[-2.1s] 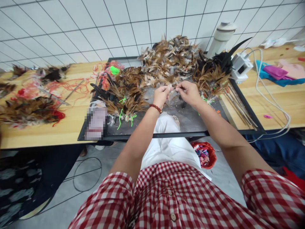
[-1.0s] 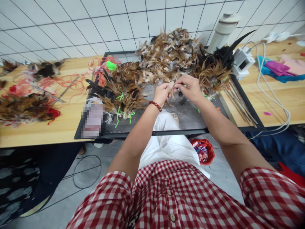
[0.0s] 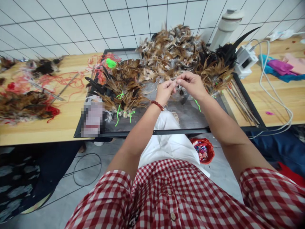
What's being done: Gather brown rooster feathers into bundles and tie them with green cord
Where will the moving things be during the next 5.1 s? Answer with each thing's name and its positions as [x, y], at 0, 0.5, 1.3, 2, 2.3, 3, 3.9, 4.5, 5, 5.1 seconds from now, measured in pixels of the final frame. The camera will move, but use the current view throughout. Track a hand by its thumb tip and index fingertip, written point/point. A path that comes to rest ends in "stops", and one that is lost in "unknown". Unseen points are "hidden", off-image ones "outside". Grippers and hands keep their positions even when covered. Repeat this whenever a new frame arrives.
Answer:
small bundle of brown feathers: [172, 88] [168, 89] [169, 89] [171, 88] [173, 88] [171, 88] [163, 82] [171, 85] [163, 83] [162, 83]
left hand: [178, 79]/[176, 86] [171, 77]/[170, 82] [174, 79]/[172, 85] [173, 83]/[174, 88] [176, 83]/[175, 88] [172, 82]/[172, 87] [163, 76]/[166, 79] [172, 80]/[172, 85] [165, 76]/[165, 83] [163, 75]/[164, 81]
right hand: [176, 82]/[177, 83] [179, 97]/[181, 96] [178, 82]/[179, 83] [174, 84]/[175, 82] [175, 82]/[176, 77] [177, 79]/[177, 82] [179, 78]/[175, 78] [170, 75]/[171, 69] [174, 90]/[177, 90] [175, 96]/[179, 95]

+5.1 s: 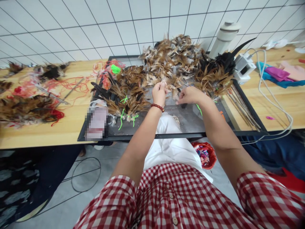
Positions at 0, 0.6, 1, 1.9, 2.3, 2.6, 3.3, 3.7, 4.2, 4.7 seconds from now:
small bundle of brown feathers: [164, 88] [166, 87] [173, 90] [171, 90] [170, 90] [175, 93] [167, 90] [169, 92] [162, 89] [159, 88]
left hand: [165, 80]/[166, 87] [167, 81]/[168, 87] [174, 87]/[174, 92] unknown
right hand: [177, 101]/[181, 100] [180, 88]/[175, 89] [177, 86]/[174, 86] [169, 87]/[174, 89] [167, 87]/[174, 90] [172, 81]/[175, 86] [180, 86]/[183, 88] [170, 94]/[174, 94] [174, 87]/[177, 89] [168, 91]/[166, 88]

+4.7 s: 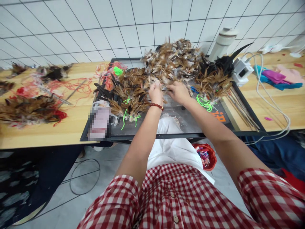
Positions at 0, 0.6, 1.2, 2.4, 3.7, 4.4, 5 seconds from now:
small bundle of brown feathers: [161, 90] [166, 93] [168, 92] [166, 91] [173, 91] [170, 90] [165, 89]
left hand: [157, 82]/[160, 86] [163, 84]/[166, 84] [165, 78]/[168, 85] [167, 81]/[167, 89] [176, 85]/[173, 91] [172, 79]/[171, 88] [165, 79]/[167, 86]
right hand: [169, 93]/[167, 90] [169, 91]/[167, 92] [171, 86]/[169, 86] [174, 87]/[175, 87] [174, 84]/[174, 86] [177, 87]/[172, 83] [174, 86]/[176, 89]

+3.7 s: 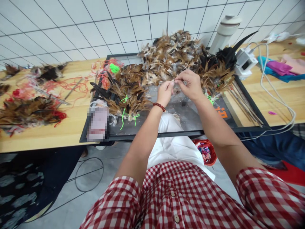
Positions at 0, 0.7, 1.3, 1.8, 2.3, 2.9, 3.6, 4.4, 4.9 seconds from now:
small bundle of brown feathers: [172, 87] [168, 86] [164, 85] [168, 88] [166, 87] [167, 87] [165, 86] [168, 87] [169, 88]
left hand: [175, 81]/[172, 87] [171, 74]/[170, 84] [163, 74]/[166, 82] [168, 76]/[168, 82] [164, 72]/[166, 78] [167, 76]/[167, 83] [163, 73]/[166, 80] [170, 79]/[169, 86] unknown
right hand: [173, 79]/[173, 82] [176, 82]/[171, 79] [173, 82]/[175, 85] [168, 80]/[173, 87] [172, 79]/[177, 80] [168, 81]/[174, 82] [171, 84]/[174, 83] [173, 87]/[170, 88] [173, 95]/[172, 93]

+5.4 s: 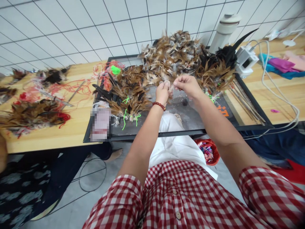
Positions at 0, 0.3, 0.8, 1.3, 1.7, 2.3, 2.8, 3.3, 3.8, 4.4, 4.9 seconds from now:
small bundle of brown feathers: [169, 88] [170, 88] [173, 93] [173, 96] [173, 95] [173, 95] [173, 92] [173, 92] [165, 83] [169, 93] [172, 91]
left hand: [170, 79]/[170, 85] [173, 79]/[172, 87] [177, 79]/[174, 88] [175, 85]/[175, 89] [176, 84]/[175, 89] [174, 83]/[175, 88] [175, 81]/[174, 87] [173, 83]/[174, 87] [158, 72]/[160, 77] [174, 80]/[172, 88] [173, 84]/[174, 90]
right hand: [170, 83]/[174, 85] [167, 83]/[174, 85] [170, 80]/[171, 82] [173, 81]/[170, 81] [169, 82]/[174, 85] [169, 80]/[173, 85] [169, 80]/[172, 84] [172, 81]/[172, 83] [178, 72]/[180, 79] [169, 83]/[171, 85] [170, 80]/[172, 85]

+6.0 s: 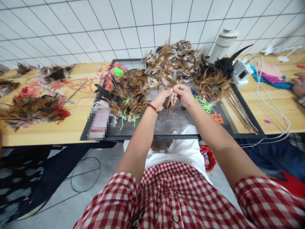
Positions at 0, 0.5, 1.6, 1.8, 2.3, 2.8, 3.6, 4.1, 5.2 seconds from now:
small bundle of brown feathers: [171, 99] [168, 98] [171, 100] [170, 100] [178, 101] [169, 92] [170, 95] [175, 95] [174, 97]
piece of green cord: hidden [198, 98] [180, 91] [180, 90] [181, 96] [176, 93] [175, 92] [181, 93] [178, 90]
left hand: [177, 87]/[175, 94] [170, 87]/[170, 92] [176, 90]/[176, 96] [173, 89]/[173, 94] [184, 96]/[182, 102] [172, 89]/[173, 92] [173, 92]/[175, 94] [179, 92]/[178, 95] [176, 95]/[176, 99]
right hand: [173, 87]/[174, 91] [195, 91]/[195, 91] [184, 87]/[180, 87] [186, 86]/[182, 88] [183, 90]/[180, 92] [181, 97]/[177, 98] [177, 98]/[176, 100] [178, 88]/[179, 89] [179, 88]/[182, 88]

